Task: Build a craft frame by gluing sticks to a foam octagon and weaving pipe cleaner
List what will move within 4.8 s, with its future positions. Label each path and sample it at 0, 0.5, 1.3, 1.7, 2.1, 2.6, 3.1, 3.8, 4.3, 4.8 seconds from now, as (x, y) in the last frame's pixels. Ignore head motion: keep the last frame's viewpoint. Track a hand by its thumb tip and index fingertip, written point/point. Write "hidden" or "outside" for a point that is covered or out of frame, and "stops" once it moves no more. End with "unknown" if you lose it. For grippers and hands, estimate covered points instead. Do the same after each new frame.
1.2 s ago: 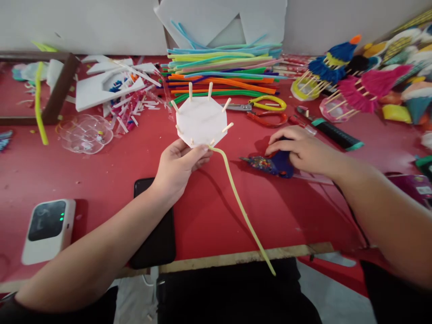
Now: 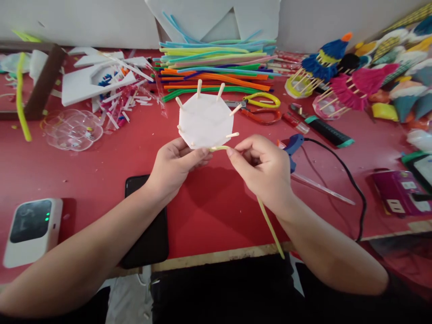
white foam octagon with sticks: (205, 121) (207, 118) (205, 115) (200, 115) (197, 119) (201, 121) (203, 123) (206, 122) (210, 128) (207, 122)
pale yellow pipe cleaner: (262, 207) (252, 208) (259, 210) (212, 152) (208, 151) (211, 151) (211, 152) (212, 151) (214, 153) (249, 151)
right hand: (229, 151)/(237, 162) (227, 151)/(231, 159) (237, 157)/(229, 151) (227, 165)/(209, 157) (225, 165)/(210, 159) (221, 162)/(209, 156) (218, 161)/(210, 156) (223, 159)/(212, 160) (226, 159)/(213, 159) (234, 150)/(233, 152)

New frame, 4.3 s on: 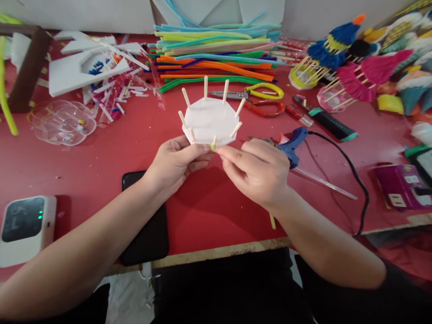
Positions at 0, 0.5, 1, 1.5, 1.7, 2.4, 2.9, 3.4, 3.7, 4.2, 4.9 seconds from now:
white foam octagon with sticks: (211, 121) (207, 113) (212, 112) (213, 113) (214, 113) (219, 111) (223, 105) stops
pale yellow pipe cleaner: (214, 147) (251, 145) (259, 144) (270, 189) (267, 186) (251, 190) (248, 189) stops
left hand: (215, 146)/(209, 145) (211, 143)/(202, 141) (213, 145)/(207, 141) (214, 146)/(209, 142) (213, 145)/(209, 141) (211, 137)/(210, 136) (217, 145)/(212, 131) (211, 137)/(208, 134) (211, 138)/(210, 131) (217, 145)/(212, 133) (219, 146)/(211, 139)
right hand: (227, 153)/(214, 154) (236, 144)/(235, 146) (237, 142)/(236, 142) (234, 141)/(238, 140) (231, 144)/(234, 141) (230, 144)/(233, 149) (231, 142)/(232, 148) (230, 143)/(232, 152) stops

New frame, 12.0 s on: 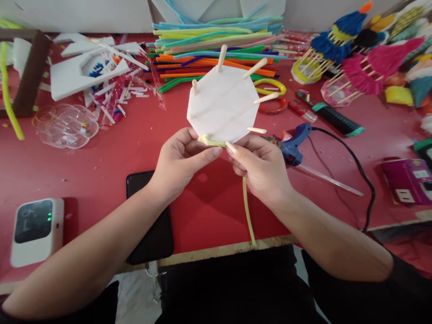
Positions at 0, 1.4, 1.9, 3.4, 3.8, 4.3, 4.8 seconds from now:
white foam octagon with sticks: (223, 104) (225, 111) (217, 110) (224, 112) (208, 104) (218, 109) (206, 99)
blue hot glue gun: (292, 147) (292, 147) (292, 147) (292, 147) (292, 147) (279, 151) (321, 164)
pale yellow pipe cleaner: (245, 188) (242, 191) (242, 191) (239, 195) (245, 161) (253, 164) (245, 145)
left hand: (226, 151)/(215, 138) (229, 152)/(220, 139) (222, 148)/(207, 140) (226, 150)/(213, 143) (214, 140)/(198, 137) (216, 142)/(204, 140) (209, 137)/(196, 136)
right hand: (226, 145)/(232, 156) (228, 151)/(239, 162) (224, 149)/(230, 156) (224, 151)/(232, 160) (291, 137)/(280, 135) (297, 152)/(276, 140) (274, 166)/(275, 158)

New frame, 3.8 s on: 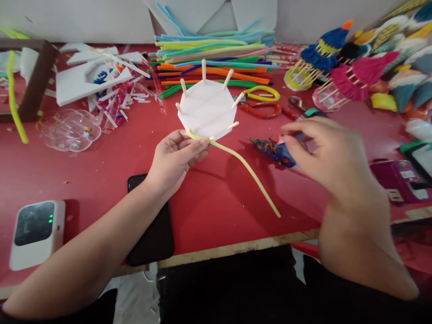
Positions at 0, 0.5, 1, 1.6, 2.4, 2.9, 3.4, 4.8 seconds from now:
white foam octagon with sticks: (207, 109) (217, 113) (205, 104) (211, 111) (211, 111) (210, 111) (209, 109) (201, 103)
blue hot glue gun: (278, 152) (275, 152) (313, 163) (270, 168) (269, 167) (274, 164) (280, 158) (296, 122)
pale yellow pipe cleaner: (243, 161) (251, 164) (242, 147) (208, 141) (208, 141) (210, 141) (232, 146) (243, 140)
left hand: (213, 141)/(198, 139) (215, 143)/(204, 142) (208, 140)/(197, 138) (215, 144)/(205, 141) (217, 145)/(208, 138) (217, 144)/(208, 137) (214, 143)/(204, 141) (207, 135)/(195, 136)
right hand: (286, 139)/(276, 137) (293, 154)/(273, 142) (271, 167)/(271, 159) (260, 173)/(263, 170) (262, 169)/(267, 174) (267, 170)/(274, 172) (272, 167)/(281, 170) (284, 147)/(284, 136)

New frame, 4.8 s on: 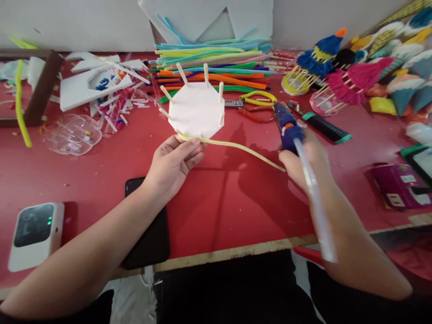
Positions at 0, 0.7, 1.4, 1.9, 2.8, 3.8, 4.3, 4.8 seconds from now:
white foam octagon with sticks: (196, 110) (174, 94) (187, 100) (206, 106) (188, 102) (193, 108) (193, 108) (196, 109)
blue hot glue gun: (289, 129) (267, 150) stops
pale yellow pipe cleaner: (238, 146) (225, 123) (244, 146) (241, 163) (204, 144) (203, 144) (201, 141) (198, 141)
left hand: (202, 140)/(191, 141) (189, 129)/(178, 132) (200, 141)/(187, 138) (213, 154)/(196, 149) (205, 143)/(191, 142) (206, 144)/(197, 144) stops
right hand: (280, 152)/(280, 141) (301, 141)/(291, 126) (230, 141)/(227, 149) (221, 153)/(219, 161) (208, 161)/(196, 154) (205, 153)/(199, 152) (211, 153)/(200, 147) (211, 151)/(203, 150)

